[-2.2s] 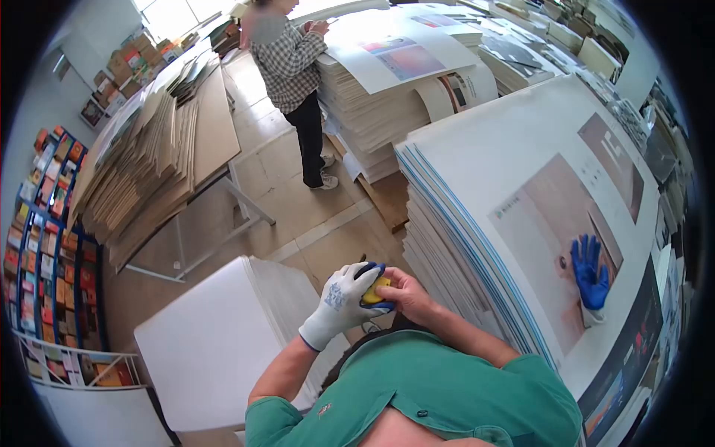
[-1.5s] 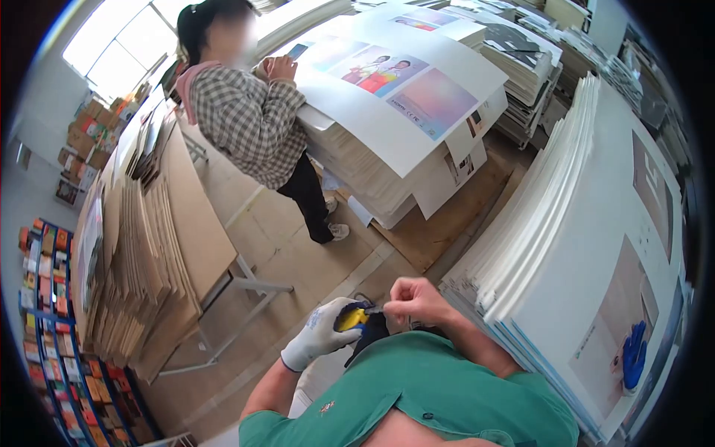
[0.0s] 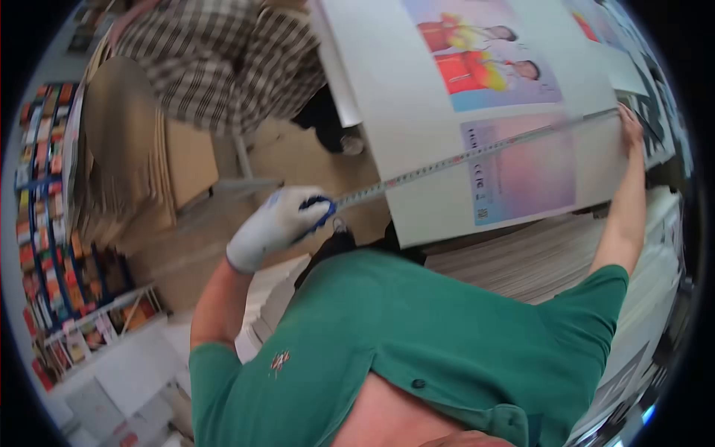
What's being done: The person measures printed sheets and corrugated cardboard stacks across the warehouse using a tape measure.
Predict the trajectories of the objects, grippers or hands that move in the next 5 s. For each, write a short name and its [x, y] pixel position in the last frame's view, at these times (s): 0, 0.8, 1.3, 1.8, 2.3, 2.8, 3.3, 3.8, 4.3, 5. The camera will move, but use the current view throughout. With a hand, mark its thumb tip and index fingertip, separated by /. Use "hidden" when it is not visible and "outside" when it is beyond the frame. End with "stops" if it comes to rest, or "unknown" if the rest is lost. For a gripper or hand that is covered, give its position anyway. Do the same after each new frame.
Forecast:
yellow tape measure: [316, 209] [297, 149] [292, 140] [294, 140] [294, 140] [295, 140] [327, 202] [432, 272] [478, 281] [470, 304]
left hand: [327, 206]/[325, 212] [294, 147]/[288, 160] [287, 136]/[282, 142] [289, 137]/[283, 151] [291, 138]/[285, 150] [289, 141]/[284, 146] [329, 218]/[347, 208] [466, 262]/[476, 263] [504, 271]/[507, 263] [528, 152]/[531, 159]
right hand: [620, 106]/[620, 102] [627, 92]/[629, 98] stops

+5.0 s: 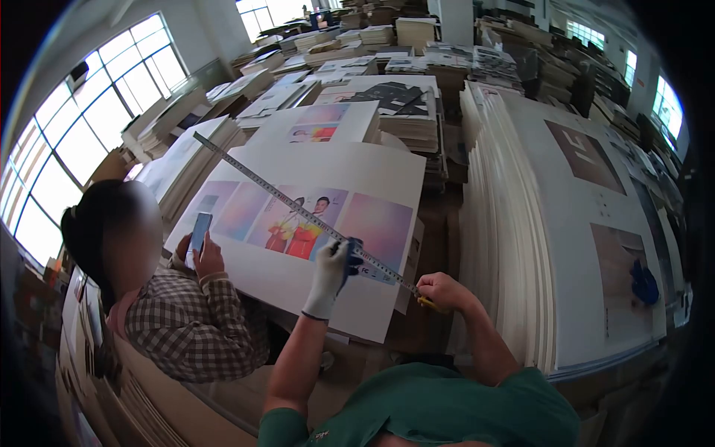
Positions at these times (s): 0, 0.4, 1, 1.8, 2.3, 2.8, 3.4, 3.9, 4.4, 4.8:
yellow tape measure: [428, 301] [441, 297] [435, 282] [366, 244] [374, 247] [430, 273] [441, 273] [441, 269] [436, 269] [419, 264]
left hand: [342, 237]/[351, 238] [301, 213]/[312, 218] [299, 227]/[299, 236] [290, 227]/[273, 217] [294, 225]/[279, 217] [302, 228]/[284, 219] [303, 230]/[285, 220] [303, 230]/[286, 220] [302, 230]/[284, 221] [293, 214]/[271, 204]
right hand: [419, 293]/[416, 295] [434, 289]/[423, 291] [425, 268]/[414, 275] [347, 227]/[344, 242] [354, 230]/[351, 245] [421, 265]/[413, 266] [437, 267]/[414, 257] [437, 264]/[413, 255] [430, 263]/[410, 257] [407, 257]/[394, 258]

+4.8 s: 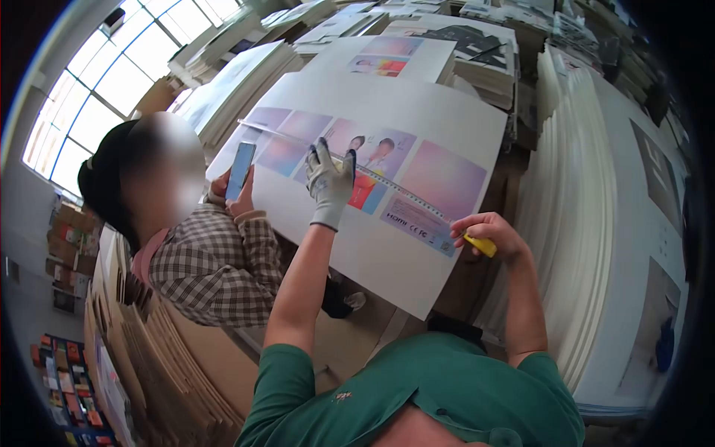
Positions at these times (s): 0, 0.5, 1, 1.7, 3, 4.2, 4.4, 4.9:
yellow tape measure: [480, 242] [436, 304] [360, 363] [332, 394] hidden hidden hidden hidden
blue and white work glove: [665, 346] [665, 346] [665, 346] [665, 346] hidden outside outside hidden
left hand: [347, 154]/[322, 139] [402, 207]/[416, 204] [383, 310]/[396, 316] [352, 370]/[361, 365] [627, 331]/[619, 330] unknown
right hand: [471, 233]/[456, 229] [434, 286]/[420, 275] [390, 376]/[375, 348] [465, 268]/[460, 269] unknown

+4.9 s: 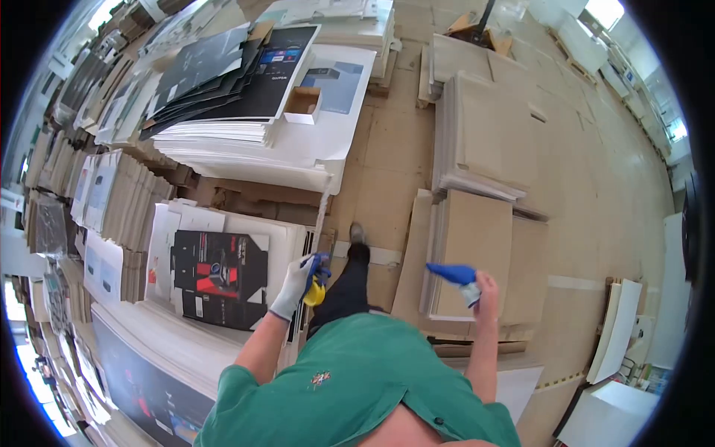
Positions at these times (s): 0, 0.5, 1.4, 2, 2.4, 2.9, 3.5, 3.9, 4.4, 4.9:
yellow tape measure: [314, 292] [355, 85] outside outside outside outside outside outside outside outside
blue and white work glove: [459, 279] [484, 116] [480, 23] outside outside outside outside outside outside outside
left hand: [314, 258]/[326, 260] [362, 66]/[367, 71] outside outside outside outside outside outside outside outside
right hand: [479, 273]/[476, 272] [501, 110]/[498, 109] [485, 18]/[484, 18] outside outside outside outside outside outside outside

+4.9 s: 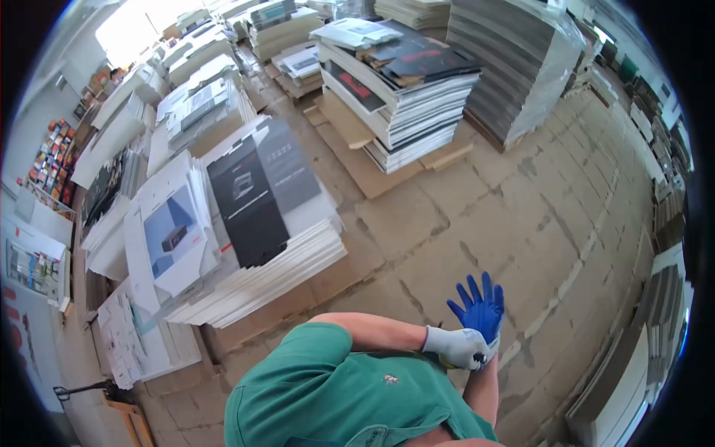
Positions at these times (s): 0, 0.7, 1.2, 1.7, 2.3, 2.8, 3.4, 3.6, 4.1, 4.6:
yellow tape measure: [449, 361] [422, 153] [379, 95] [345, 65] [280, 50] [265, 42] [237, 40] [232, 33] [224, 30] [218, 29]
blue and white work glove: [481, 314] [442, 160] [394, 102] [356, 68] [289, 48] [271, 40] [265, 25] [269, 22] [260, 8] [243, 2]
left hand: [474, 359]/[472, 357] [415, 129]/[421, 129] [346, 68]/[353, 70] [317, 57]/[324, 59] [262, 52]/[267, 53] [258, 42]/[262, 43] [231, 40]/[234, 39] [228, 33]/[231, 33] [222, 29]/[225, 29] [215, 29]/[217, 29]
right hand: [502, 286]/[483, 273] [423, 149]/[411, 155] [377, 102]/[371, 109] [341, 71]/[339, 76] [277, 52]/[278, 57] [264, 41]/[262, 45] [260, 26]/[260, 29] [265, 21]/[265, 24] [258, 6]/[258, 8] [242, 1]/[242, 2]

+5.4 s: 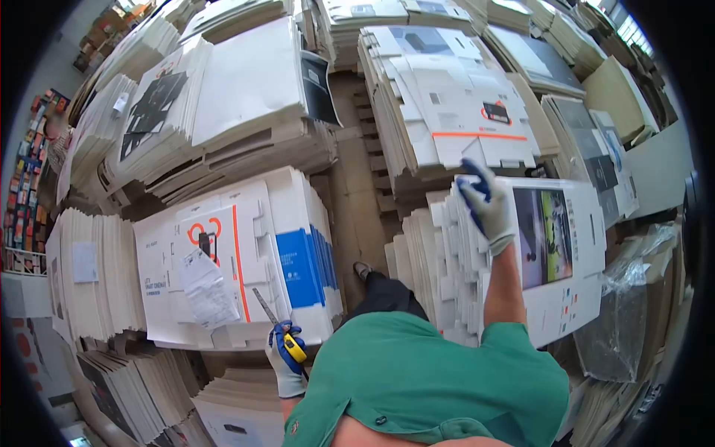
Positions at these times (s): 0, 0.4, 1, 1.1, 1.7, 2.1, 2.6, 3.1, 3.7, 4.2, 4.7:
yellow tape measure: [294, 348] [294, 355] [335, 421] [361, 439] [447, 430] outside outside outside outside outside hidden
blue and white work glove: [486, 203] [392, 187] [228, 259] [206, 286] outside outside outside outside hidden hidden hidden
left hand: [277, 328]/[287, 327] [270, 341]/[277, 335] [319, 428]/[319, 423] outside/[346, 446] [450, 438]/[445, 437] outside outside outside outside outside unknown
right hand: [466, 184]/[469, 165] [362, 182]/[358, 165] [217, 271]/[209, 268] [189, 298]/[179, 293] outside outside outside unknown

